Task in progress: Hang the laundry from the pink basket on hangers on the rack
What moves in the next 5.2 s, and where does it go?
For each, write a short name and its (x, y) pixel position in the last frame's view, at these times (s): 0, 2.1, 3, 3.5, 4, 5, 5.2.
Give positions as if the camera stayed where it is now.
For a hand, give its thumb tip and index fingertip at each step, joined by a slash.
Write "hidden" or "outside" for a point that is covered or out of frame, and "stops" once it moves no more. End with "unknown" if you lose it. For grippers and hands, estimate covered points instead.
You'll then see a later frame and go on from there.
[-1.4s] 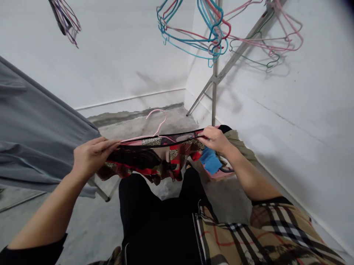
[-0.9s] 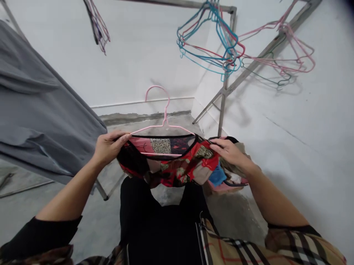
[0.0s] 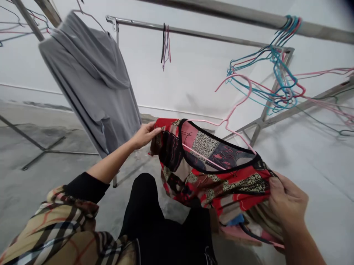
red patterned top: (207, 177) (149, 103) stops
pink hanger: (224, 127) hidden hidden hidden hidden (141, 40) (141, 40)
khaki shirt: (265, 219) (267, 203) (227, 197) (214, 195) (198, 193) (193, 156) (182, 161)
left hand: (163, 127)/(164, 124) (197, 157)/(203, 154) unknown

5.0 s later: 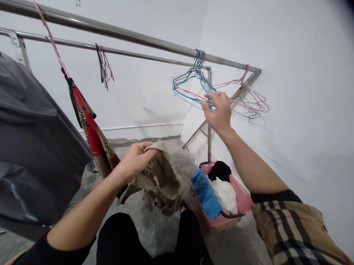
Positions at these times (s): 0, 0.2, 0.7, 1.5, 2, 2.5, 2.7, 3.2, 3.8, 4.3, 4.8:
khaki shirt: (158, 180) (148, 191) (152, 200) (151, 190) (162, 187) (164, 189) (165, 190) (175, 192) (183, 190) (171, 199) (177, 192)
blue hanger: (195, 87) (195, 87) (194, 86) (191, 174) (202, 192) (202, 192) (204, 201) (198, 196) (200, 173) (186, 169) (176, 169)
left hand: (164, 149)/(162, 153) (164, 157)/(162, 161) (160, 159)/(158, 166) (155, 149)/(156, 155) (162, 157)/(161, 161) unknown
right hand: (201, 102)/(202, 98) (207, 92)/(211, 84) (197, 91)/(198, 90) (203, 180)/(200, 175) (213, 198)/(204, 198) (208, 193)/(200, 194) (212, 199)/(203, 202) (191, 187)/(185, 193) (205, 184)/(205, 182) (197, 191)/(195, 186) (212, 181)/(211, 178)

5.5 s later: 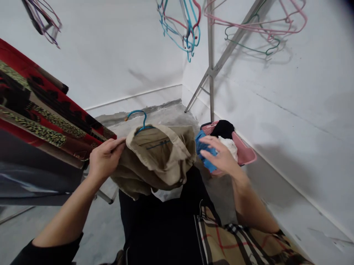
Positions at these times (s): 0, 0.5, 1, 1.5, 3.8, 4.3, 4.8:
khaki shirt: (166, 155) (166, 151) (175, 160) (176, 150) (84, 96) stops
blue hanger: (154, 135) (147, 133) (163, 127) (157, 90) hidden hidden hidden
white knit top: (229, 146) hidden hidden hidden hidden (202, 153) (195, 155)
right hand: (202, 153)/(198, 143) (197, 139)/(192, 129) (208, 139)/(204, 141) (209, 112)/(205, 112) unknown

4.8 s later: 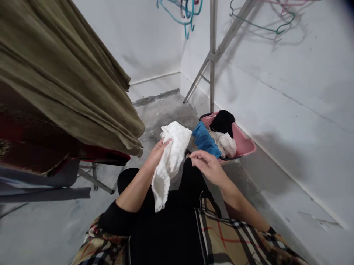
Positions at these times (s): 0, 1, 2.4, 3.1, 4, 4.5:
white knit top: (196, 144) (178, 154) (161, 172) (175, 158) (167, 172) (169, 170)
right hand: (191, 162)/(186, 159) (191, 150)/(195, 147) (168, 160)/(166, 154) (173, 144)/(175, 138) (171, 162)/(173, 150) (170, 152)/(164, 147)

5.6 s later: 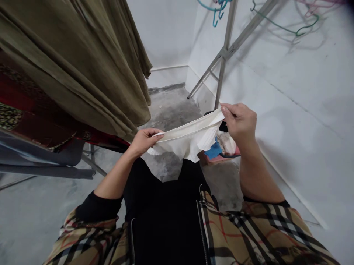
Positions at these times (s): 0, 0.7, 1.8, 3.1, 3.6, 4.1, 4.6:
white knit top: (187, 138) (163, 134) (137, 162) (152, 144) (158, 142) (171, 156) (165, 154)
white hanger: hidden hidden hidden hidden (191, 148) (186, 143) (192, 128)
left hand: (164, 136)/(163, 135) (143, 107)/(142, 107) (140, 129)/(142, 129) (147, 119)/(145, 121) (155, 123)/(154, 123) (179, 139)/(179, 136) (172, 131)/(175, 126)
right hand: (224, 109)/(219, 106) (208, 105)/(208, 99) unknown

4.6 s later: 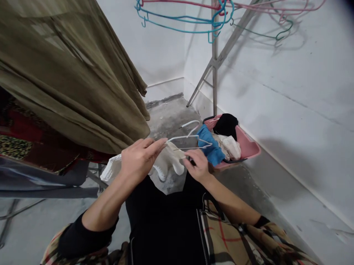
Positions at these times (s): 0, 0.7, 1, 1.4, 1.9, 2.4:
white knit top: (160, 168) (161, 170) (161, 166) (166, 162) (174, 164) (198, 153)
white hanger: (183, 140) (176, 144) (162, 140) (162, 142) (159, 138) (185, 105)
left hand: (163, 146)/(167, 140) (153, 152)/(155, 145) (141, 150)/(143, 143) (142, 152)/(145, 147) (141, 149)/(144, 145) (117, 138)/(120, 139)
right hand: (184, 157)/(183, 151) (184, 161)/(181, 160) (198, 152)/(196, 152) (201, 157)/(196, 155) (211, 143)/(211, 147) (250, 118)/(248, 120)

